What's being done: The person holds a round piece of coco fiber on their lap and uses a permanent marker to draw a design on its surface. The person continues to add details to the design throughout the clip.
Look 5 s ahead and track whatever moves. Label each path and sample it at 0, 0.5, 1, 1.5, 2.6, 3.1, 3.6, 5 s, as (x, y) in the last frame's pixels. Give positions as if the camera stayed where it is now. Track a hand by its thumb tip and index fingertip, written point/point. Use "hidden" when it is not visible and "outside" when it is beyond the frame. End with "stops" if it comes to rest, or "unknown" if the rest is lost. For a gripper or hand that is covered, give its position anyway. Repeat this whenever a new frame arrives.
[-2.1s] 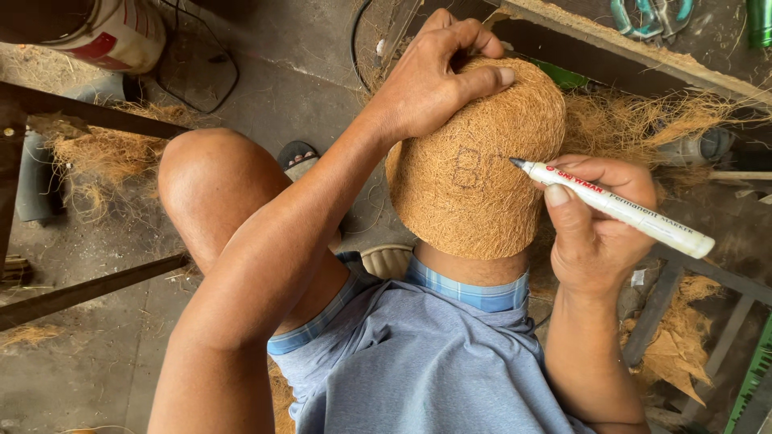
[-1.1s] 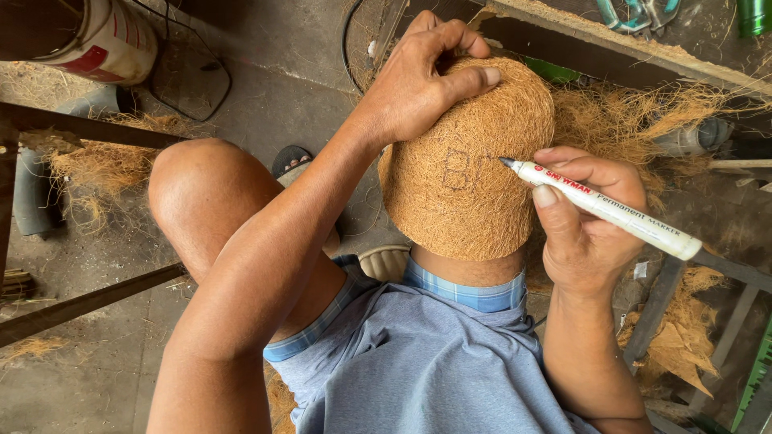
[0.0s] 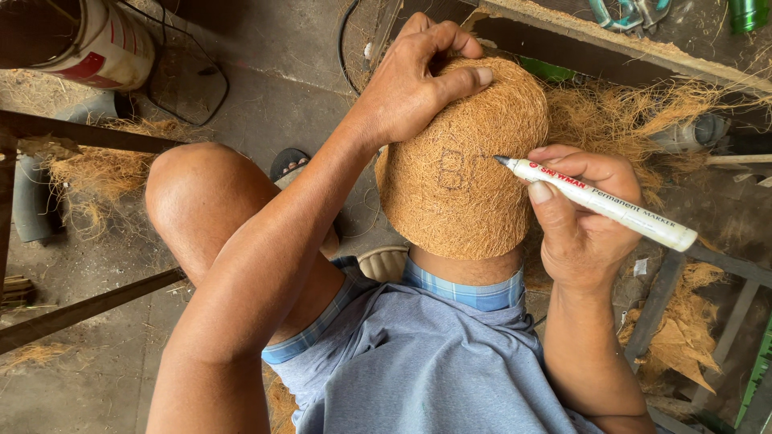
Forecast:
white permanent marker: (596, 199) (595, 201) (598, 203) (598, 202) (601, 205) (601, 212) (601, 206) (577, 223)
right hand: (540, 180)/(562, 166) (540, 182)/(561, 168) (544, 184)/(563, 169) (544, 184)/(563, 169) (544, 189)/(564, 174) (541, 195)/(560, 180) (543, 192)/(563, 176) (520, 209)/(537, 188)

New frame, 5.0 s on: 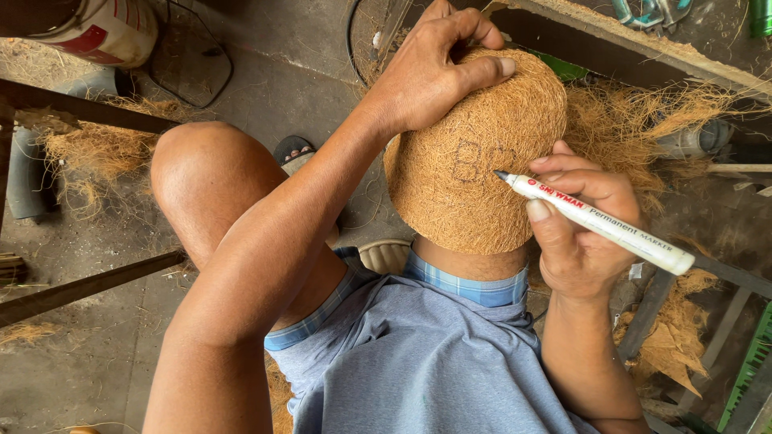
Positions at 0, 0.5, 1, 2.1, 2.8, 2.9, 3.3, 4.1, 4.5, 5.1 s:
white permanent marker: (595, 218) (590, 216) (587, 214) (589, 213) (590, 214) (590, 214) (596, 213) (601, 215) (609, 215) (610, 213)
right hand: (538, 201)/(555, 181) (533, 196)/(550, 178) (530, 195)/(548, 177) (532, 192)/(553, 177) (535, 195)/(553, 177) (534, 199)/(551, 179) (539, 195)/(557, 173) (546, 196)/(564, 178) (552, 196)/(570, 178) (553, 196)/(573, 179)

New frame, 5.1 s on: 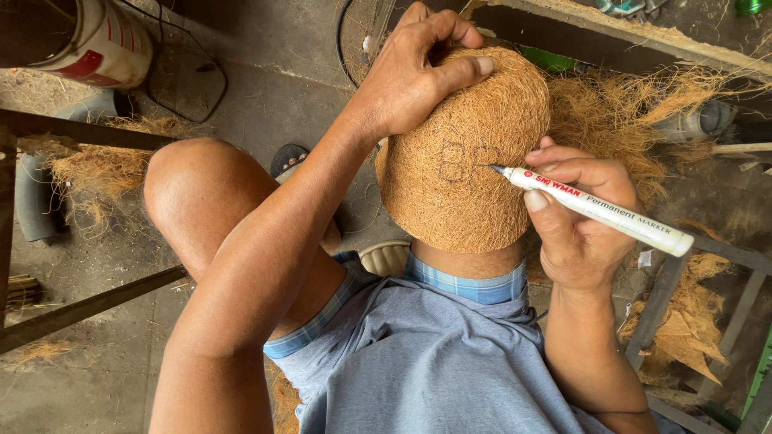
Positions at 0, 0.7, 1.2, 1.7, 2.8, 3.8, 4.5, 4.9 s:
white permanent marker: (591, 206) (597, 197) (592, 208) (570, 211) (597, 204) (571, 210) stops
right hand: (534, 192)/(554, 174) (543, 181)/(563, 164) (534, 187)/(550, 173) (515, 192)/(529, 175) (538, 185)/(555, 170) (514, 193)/(529, 177) stops

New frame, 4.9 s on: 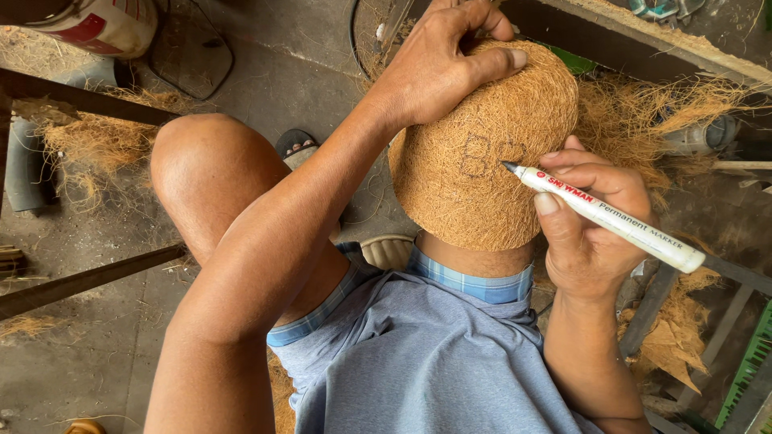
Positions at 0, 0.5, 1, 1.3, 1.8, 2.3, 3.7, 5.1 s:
white permanent marker: (603, 212) (602, 213) (600, 213) (599, 213) (602, 214) (610, 214) (626, 216) (619, 215)
right hand: (546, 192)/(565, 175) (547, 192)/(564, 175) (545, 194)/(561, 176) (544, 194)/(563, 177) (545, 195)/(565, 178) (553, 194)/(572, 176) (571, 196)/(585, 178) (562, 193)/(577, 179)

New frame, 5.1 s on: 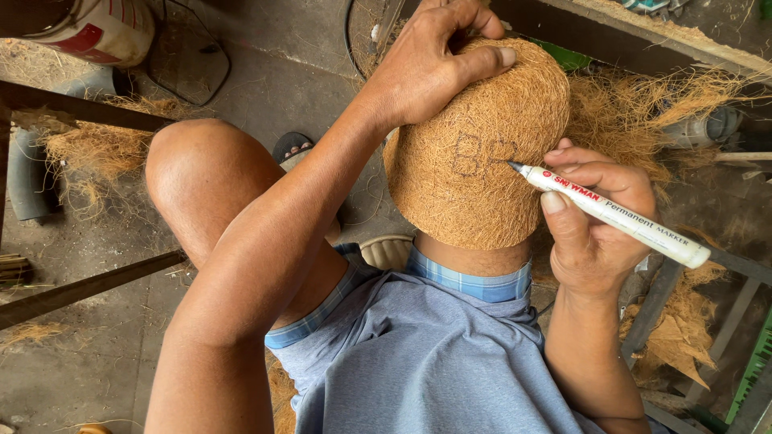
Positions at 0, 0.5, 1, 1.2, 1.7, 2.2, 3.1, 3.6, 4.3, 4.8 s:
right hand: (552, 190)/(567, 175) (555, 192)/(573, 175) (556, 192)/(574, 175) (556, 193)/(574, 176) (552, 194)/(571, 177) (554, 193)/(572, 176) (558, 196)/(576, 176) (559, 200)/(577, 179) (560, 200)/(578, 183) (559, 208)/(575, 189)

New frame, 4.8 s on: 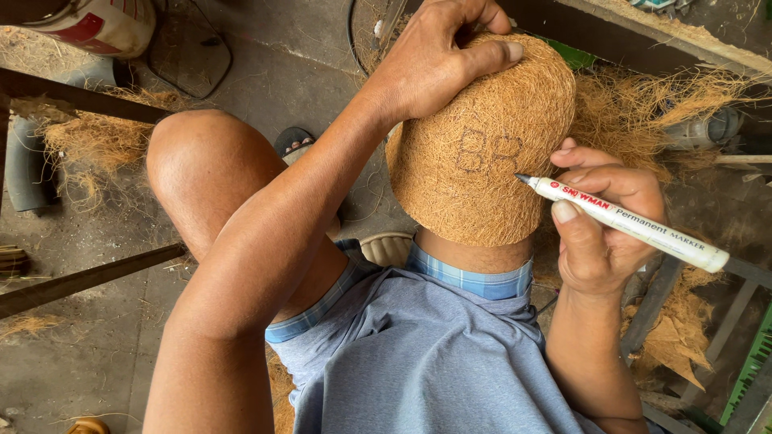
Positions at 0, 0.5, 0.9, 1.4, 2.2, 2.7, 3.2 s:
white permanent marker: (622, 218) (622, 219) (618, 221) (582, 226) (590, 224) (587, 223) (600, 224)
left hand: (517, 51)/(500, 53) (518, 51)/(496, 54) (516, 52)/(496, 55) (517, 51)/(498, 54) (518, 51)/(499, 51) (519, 50)/(503, 49) (519, 50)/(509, 40)
right hand: (564, 203)/(581, 184) (563, 201)/(582, 184) (562, 205)/(577, 186) (528, 210)/(549, 193) (538, 206)/(554, 187) (536, 205)/(550, 189) (548, 205)/(560, 191)

